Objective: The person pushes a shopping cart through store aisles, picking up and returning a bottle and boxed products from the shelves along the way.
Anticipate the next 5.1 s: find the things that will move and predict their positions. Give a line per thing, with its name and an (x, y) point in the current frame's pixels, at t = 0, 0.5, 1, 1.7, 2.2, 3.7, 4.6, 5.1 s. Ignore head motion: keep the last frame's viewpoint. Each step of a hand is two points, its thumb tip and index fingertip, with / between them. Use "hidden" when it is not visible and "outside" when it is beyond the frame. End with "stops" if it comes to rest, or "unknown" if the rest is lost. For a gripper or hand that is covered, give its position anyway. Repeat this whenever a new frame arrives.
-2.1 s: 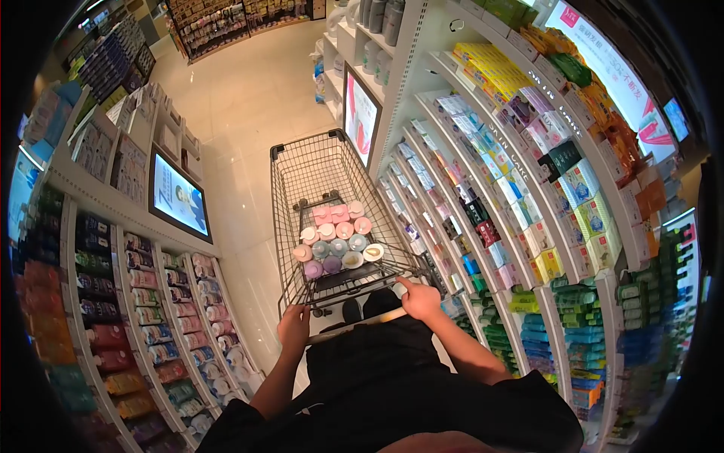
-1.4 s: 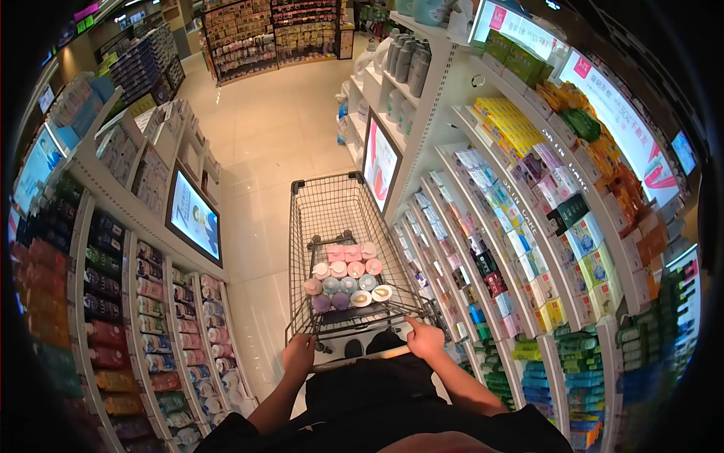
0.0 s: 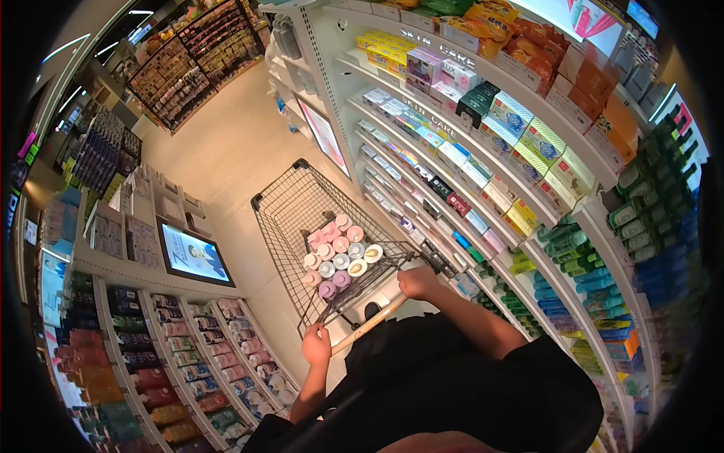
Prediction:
metal shopping cart: (330, 249) (344, 263) (352, 265) (333, 253) (322, 243) (323, 229) stops
yellow-green soap box: (542, 144) (542, 144) (542, 144) (542, 144) (542, 144) (506, 181) (442, 226) (463, 211)
left hand: (322, 328)/(322, 326) (329, 345)/(330, 341) (334, 355)/(335, 352) (311, 335)/(312, 331) (365, 296)/(368, 294) (450, 234)/(455, 221) (432, 222)/(433, 213) (431, 224)/(434, 210)
right hand: (402, 283)/(406, 284) (414, 305)/(418, 306) (424, 316)/(426, 315) (400, 295)/(404, 296) (429, 266)/(426, 259) (515, 201)/(534, 176) (446, 234)/(448, 231) (468, 216)/(466, 207)

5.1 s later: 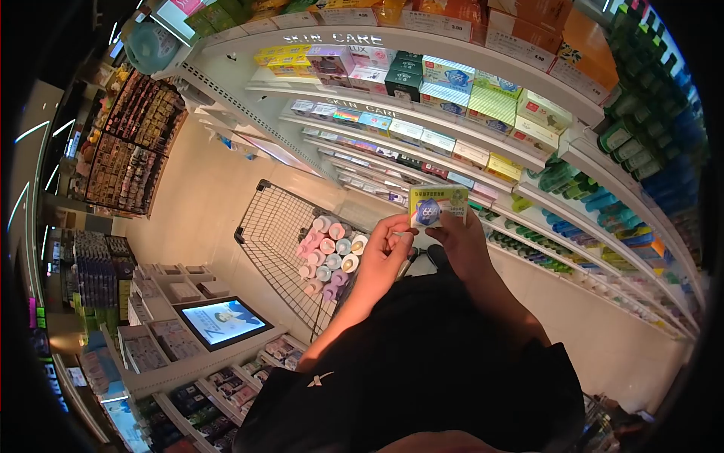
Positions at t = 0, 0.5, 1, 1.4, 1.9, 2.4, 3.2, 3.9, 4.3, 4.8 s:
yellow-green soap box: (438, 206) (430, 228) (445, 230) (486, 125) (485, 91) (488, 91) stops
light blue soap box: (448, 76) (448, 76) (448, 76) (448, 76) (448, 76) (448, 76) (423, 162) (406, 224) (392, 230) (352, 269)
left hand: (410, 237)/(408, 217) (410, 233)/(412, 205) (422, 242)/(424, 203) (435, 244)/(451, 226) (405, 252)/(418, 237) (403, 256)/(413, 241) (399, 258)/(408, 238) (404, 253)/(387, 218) (385, 252)/(376, 233) (331, 272)/(346, 259)
right hand: (446, 212)/(440, 200) (438, 242)/(437, 226) (457, 241)/(454, 216) (498, 145)/(491, 108) (491, 97)/(486, 71) (469, 90)/(471, 65) (443, 177)/(440, 148) (417, 242)/(407, 213) (405, 246)/(393, 221) (361, 286)/(342, 252)

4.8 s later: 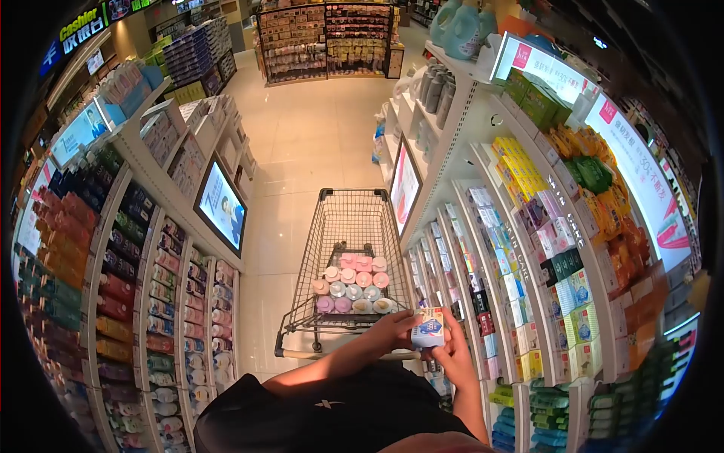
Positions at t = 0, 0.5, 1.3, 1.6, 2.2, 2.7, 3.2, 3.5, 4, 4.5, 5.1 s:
yellow-green soap box: (584, 324) (584, 324) (584, 324) (584, 324) hidden hidden (585, 317) (581, 324) (498, 338) (503, 344) (501, 350)
light blue soap box: (428, 327) (409, 335) (393, 336) (536, 309) (579, 285) (577, 292) stops
left hand: (421, 315)/(427, 317) (384, 311)/(409, 336) (377, 327)/(398, 349) (383, 328)/(402, 344) (397, 332)/(415, 345) (424, 333)/(439, 345) (455, 335)/(463, 348) (475, 342)/(477, 352) (497, 338)/(493, 345) (502, 345)/(501, 349) (499, 354)/(499, 357)
right hand: (436, 345)/(442, 313) (404, 337)/(414, 329) (399, 346)/(406, 330) (530, 326)/(544, 313) (575, 297)/(588, 289) (579, 297)/(587, 289) (580, 330)/(593, 318) (573, 339)/(584, 331) (515, 340)/(511, 335) (522, 347)/(514, 338) (520, 349)/(512, 342)

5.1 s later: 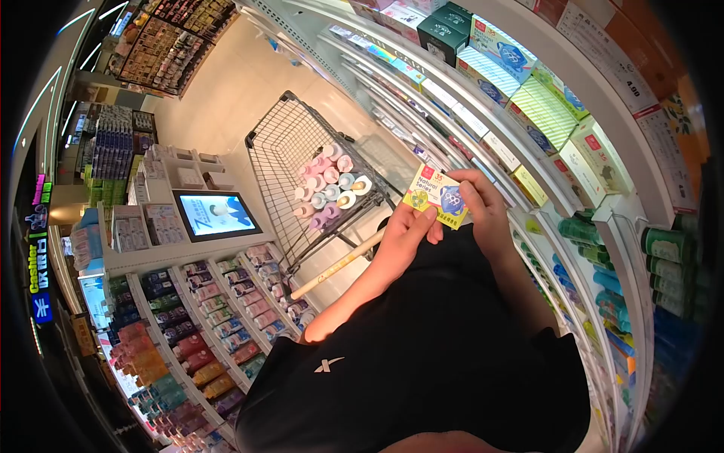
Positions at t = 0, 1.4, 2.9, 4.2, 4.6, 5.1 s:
yellow-green soap box: (439, 196) (556, 95) stops
left hand: (430, 208)/(442, 207) (349, 250)/(366, 240) (314, 255)/(328, 243) (304, 260)/(312, 246) (292, 264)/(301, 251) (298, 267)/(307, 254)
right hand: (463, 184)/(449, 177) (563, 114)/(575, 97) outside (358, 1)/outside (361, 1)/outside (340, 56)/(326, 36)

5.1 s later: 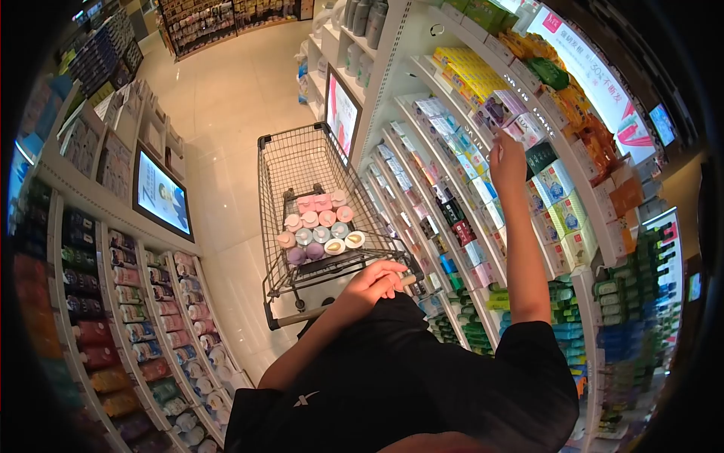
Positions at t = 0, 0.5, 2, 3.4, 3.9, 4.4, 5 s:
metal shopping cart: (315, 217) (317, 220) (291, 181) (247, 165) (236, 187) (230, 217) (232, 238)
left hand: (391, 280)/(404, 270) (322, 298)/(317, 303) (304, 237)/(301, 247) (277, 189)/(277, 204) (293, 195)/(297, 209) (298, 186)/(306, 197) (303, 185)/(313, 192)
right hand: (497, 145)/(497, 129) (395, 278)/(398, 282) (365, 201)/(373, 210) (313, 145)/(321, 150) (308, 140)/(310, 143) (289, 136)/(292, 140) (265, 138)/(267, 140)

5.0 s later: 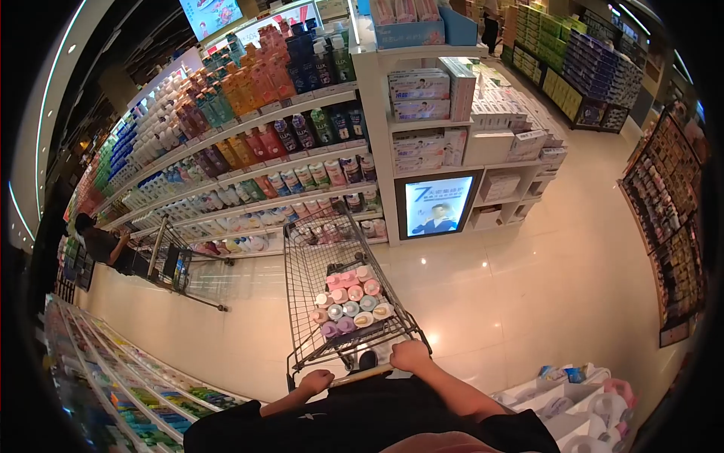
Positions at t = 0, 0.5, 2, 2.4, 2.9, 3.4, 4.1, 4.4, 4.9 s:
metal shopping cart: (345, 291) (304, 309) (223, 368) (208, 365) (193, 367) (180, 371) (162, 366) (153, 358) (140, 345)
left hand: (332, 376)/(329, 381) (338, 383)/(338, 390) (263, 387)/(268, 391) (247, 387)/(252, 392) (224, 390)/(231, 392) (205, 386)/(210, 389) (178, 379)/(182, 382) (170, 373)/(174, 377) (156, 363)/(160, 367)
right hand: (394, 355)/(400, 355) (384, 339)/(388, 338) (271, 329)/(279, 327) (246, 333)/(253, 330) (228, 337)/(234, 334) (207, 340)/(214, 338) (181, 337)/(187, 336) (173, 334)/(178, 333) (157, 327)/(162, 326)

